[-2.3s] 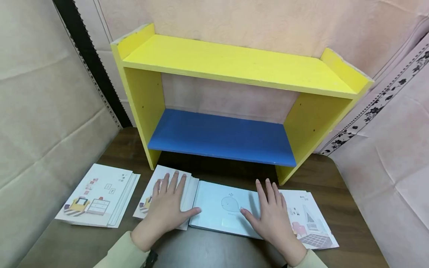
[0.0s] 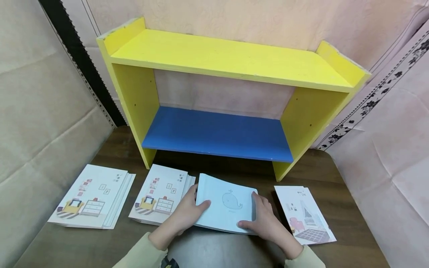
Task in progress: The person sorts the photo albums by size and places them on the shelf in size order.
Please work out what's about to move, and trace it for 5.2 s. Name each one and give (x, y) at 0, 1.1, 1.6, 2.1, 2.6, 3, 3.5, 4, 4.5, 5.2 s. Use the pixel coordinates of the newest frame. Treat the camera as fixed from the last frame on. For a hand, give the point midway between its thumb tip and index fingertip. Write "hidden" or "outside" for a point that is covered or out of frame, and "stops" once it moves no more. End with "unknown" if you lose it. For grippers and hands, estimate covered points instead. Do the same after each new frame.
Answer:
light blue whale album stack: (227, 205) (216, 191) (217, 189) (219, 182) (221, 166) (230, 136) (239, 98) (240, 92) (240, 72) (239, 59)
left hand: (203, 191) (187, 178) (184, 178) (184, 176) (183, 175) (185, 149) (187, 120) (187, 112) (187, 84) (192, 64)
right hand: (244, 206) (244, 194) (243, 192) (246, 188) (252, 173) (265, 150) (273, 122) (272, 120) (277, 92) (281, 76)

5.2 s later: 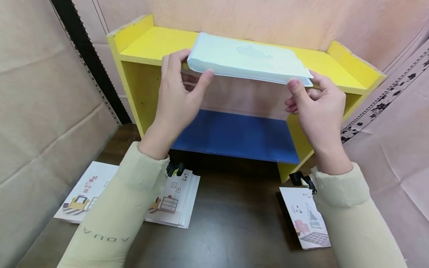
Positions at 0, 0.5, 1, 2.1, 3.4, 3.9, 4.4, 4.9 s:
white album stack with yellow armchair cover: (172, 198) (172, 198) (172, 198) (172, 198) (171, 194) (170, 196) (175, 199) (182, 201)
left hand: (201, 63) (200, 58) (194, 75) (176, 169) (158, 185) (158, 189) (161, 194) (166, 200)
right hand: (292, 77) (297, 78) (293, 85) (217, 174) (197, 200) (193, 202) (193, 206) (195, 205)

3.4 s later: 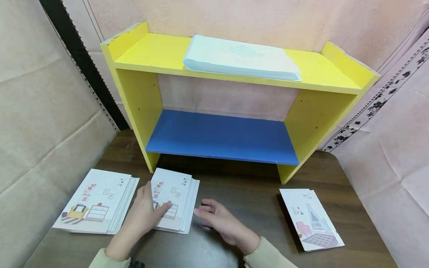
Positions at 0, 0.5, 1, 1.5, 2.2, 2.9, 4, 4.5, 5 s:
white album stack with yellow armchair cover: (171, 200) (171, 202) (175, 205) (182, 207) (201, 174) (198, 165) (178, 140) (175, 132) (175, 130)
left hand: (158, 191) (158, 195) (161, 200) (166, 206) (182, 184) (181, 176) (163, 153) (161, 148) (162, 149)
right hand: (197, 205) (193, 207) (193, 212) (195, 210) (215, 180) (212, 181) (193, 162) (187, 155) (186, 154)

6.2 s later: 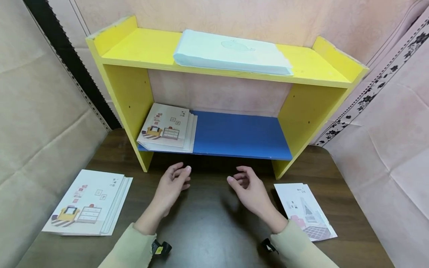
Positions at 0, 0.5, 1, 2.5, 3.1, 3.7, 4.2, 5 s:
white album stack with pink sofa cover: (305, 211) (305, 211) (304, 212) (265, 215) (265, 215) (265, 214) (266, 213) (256, 197)
left hand: (185, 165) (204, 181) (219, 191) (248, 211) (249, 211) (249, 211) (249, 211) (239, 194)
right hand: (231, 174) (258, 182) (290, 189) (280, 201) (278, 208) (276, 207) (276, 201) (267, 182)

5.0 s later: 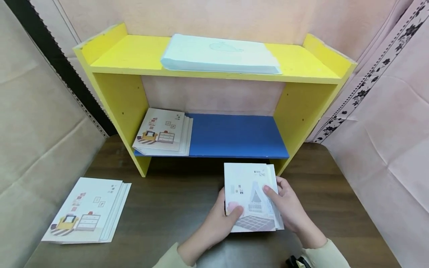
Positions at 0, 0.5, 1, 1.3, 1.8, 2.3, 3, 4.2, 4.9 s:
white album stack with pink sofa cover: (251, 197) (239, 186) (223, 172) (220, 170) (216, 159) (209, 147) (205, 140) (205, 134) (206, 134)
left hand: (236, 195) (224, 183) (206, 172) (208, 178) (205, 178) (198, 165) (193, 156) (194, 154) (173, 176)
right hand: (265, 182) (254, 182) (239, 193) (236, 190) (231, 180) (223, 168) (218, 160) (215, 158) (187, 187)

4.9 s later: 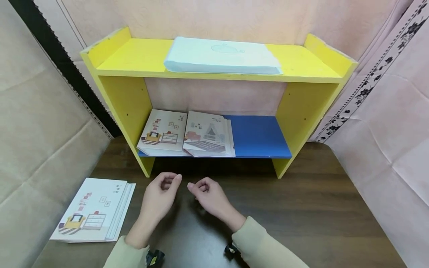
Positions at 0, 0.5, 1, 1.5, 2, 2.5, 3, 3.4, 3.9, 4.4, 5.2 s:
white album stack with yellow armchair cover: (93, 210) (93, 210) (96, 209) (106, 211) (114, 212) (121, 212) (146, 210) (159, 208) (178, 202) (202, 190) (220, 177)
left hand: (177, 176) (129, 186) (88, 195) (98, 203) (106, 203) (112, 202) (134, 203) (145, 203) (162, 199) (194, 203) (211, 186)
right hand: (191, 186) (164, 193) (148, 198) (144, 201) (138, 206) (141, 205) (160, 200) (175, 192) (196, 189) (219, 180) (238, 171)

